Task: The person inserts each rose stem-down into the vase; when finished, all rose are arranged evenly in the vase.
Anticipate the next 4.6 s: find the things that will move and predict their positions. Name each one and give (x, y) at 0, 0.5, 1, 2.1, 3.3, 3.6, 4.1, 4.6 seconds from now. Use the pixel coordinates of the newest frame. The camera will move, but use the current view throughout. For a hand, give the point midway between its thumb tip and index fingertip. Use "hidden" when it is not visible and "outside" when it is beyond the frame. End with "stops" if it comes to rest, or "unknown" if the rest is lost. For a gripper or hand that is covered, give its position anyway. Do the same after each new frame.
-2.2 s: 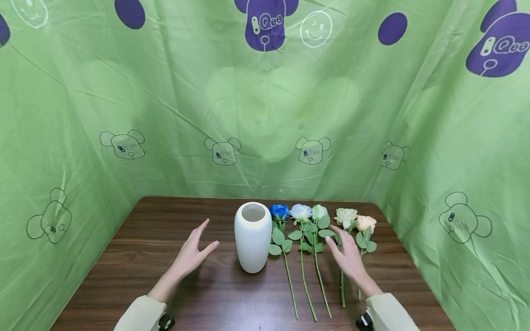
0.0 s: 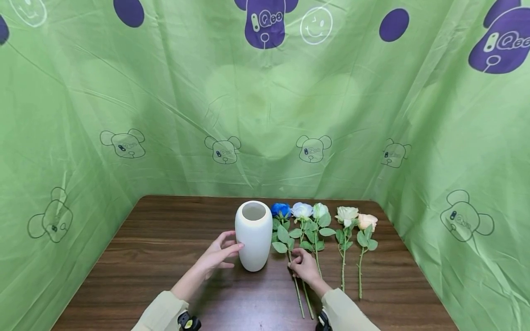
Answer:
dark blue rose: (286, 241) (296, 232) (301, 221) (321, 171) (263, 168) (248, 186) (244, 194) (245, 206)
right hand: (289, 260) (299, 253) (300, 242) (308, 186) (261, 192) (252, 206) (251, 211) (255, 211)

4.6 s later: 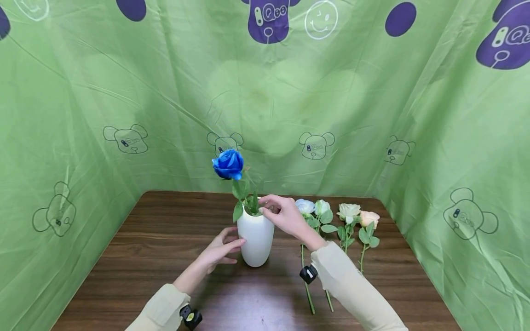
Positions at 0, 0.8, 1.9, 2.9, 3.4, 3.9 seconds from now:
pale blue-white rose: (302, 245) (302, 245) (302, 238) (303, 227) (309, 206) (315, 182)
right hand: (258, 207) (304, 215) (301, 249) (304, 239) (307, 221) (309, 198)

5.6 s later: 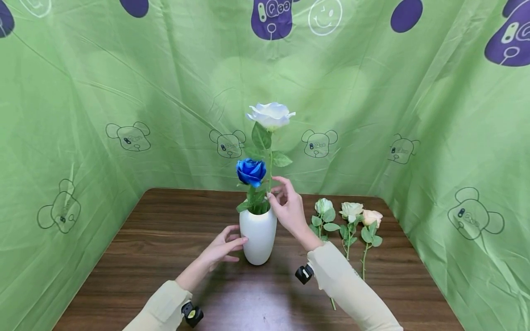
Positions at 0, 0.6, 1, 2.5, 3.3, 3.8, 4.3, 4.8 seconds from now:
pale blue-white rose: (271, 173) (272, 178) (270, 187) (264, 198) stops
right hand: (269, 186) (269, 194) (270, 196) (263, 190) (283, 200) (309, 222) (322, 240) (322, 244)

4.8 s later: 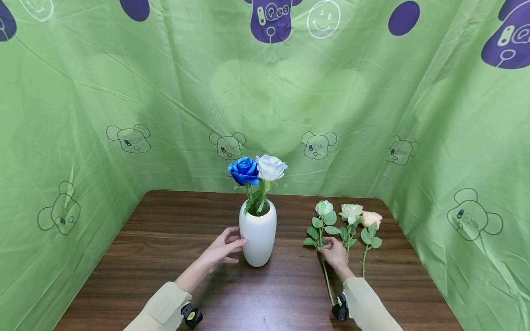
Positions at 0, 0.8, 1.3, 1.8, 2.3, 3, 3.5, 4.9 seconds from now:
pale green rose: (320, 239) (321, 227) (322, 213) (327, 193) (325, 170) (295, 178) (275, 191) (271, 196)
right hand: (322, 246) (321, 234) (322, 221) (328, 196) (325, 170) (293, 183) (271, 202) (274, 191)

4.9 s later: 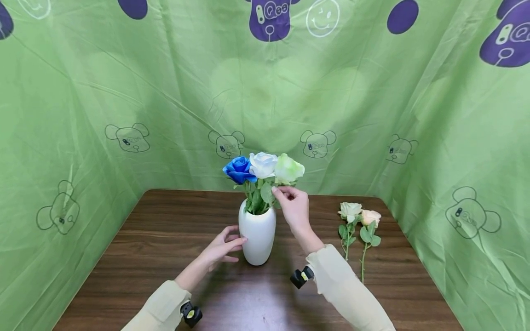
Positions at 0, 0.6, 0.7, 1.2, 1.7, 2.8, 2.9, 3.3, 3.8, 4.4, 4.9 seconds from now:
cream rose: (348, 237) (348, 237) (348, 237) (348, 237) (348, 237) (348, 237) (345, 236) (344, 238) (337, 234) (334, 234) (331, 221)
right hand: (273, 190) (275, 194) (280, 195) (318, 205) (341, 222) (349, 247) (348, 248) (347, 249) (344, 252) (340, 248) (338, 236)

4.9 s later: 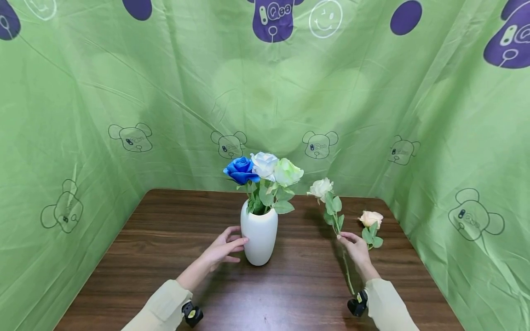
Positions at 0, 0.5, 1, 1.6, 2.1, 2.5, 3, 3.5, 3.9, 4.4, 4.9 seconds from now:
cream rose: (335, 222) (332, 209) (329, 198) (323, 186) (291, 181) (274, 170) (276, 136) (265, 138) (242, 164) (240, 186) (237, 196)
right hand: (340, 237) (336, 226) (334, 219) (323, 207) (297, 195) (281, 186) (275, 159) (264, 159) (249, 180) (250, 202) (253, 210)

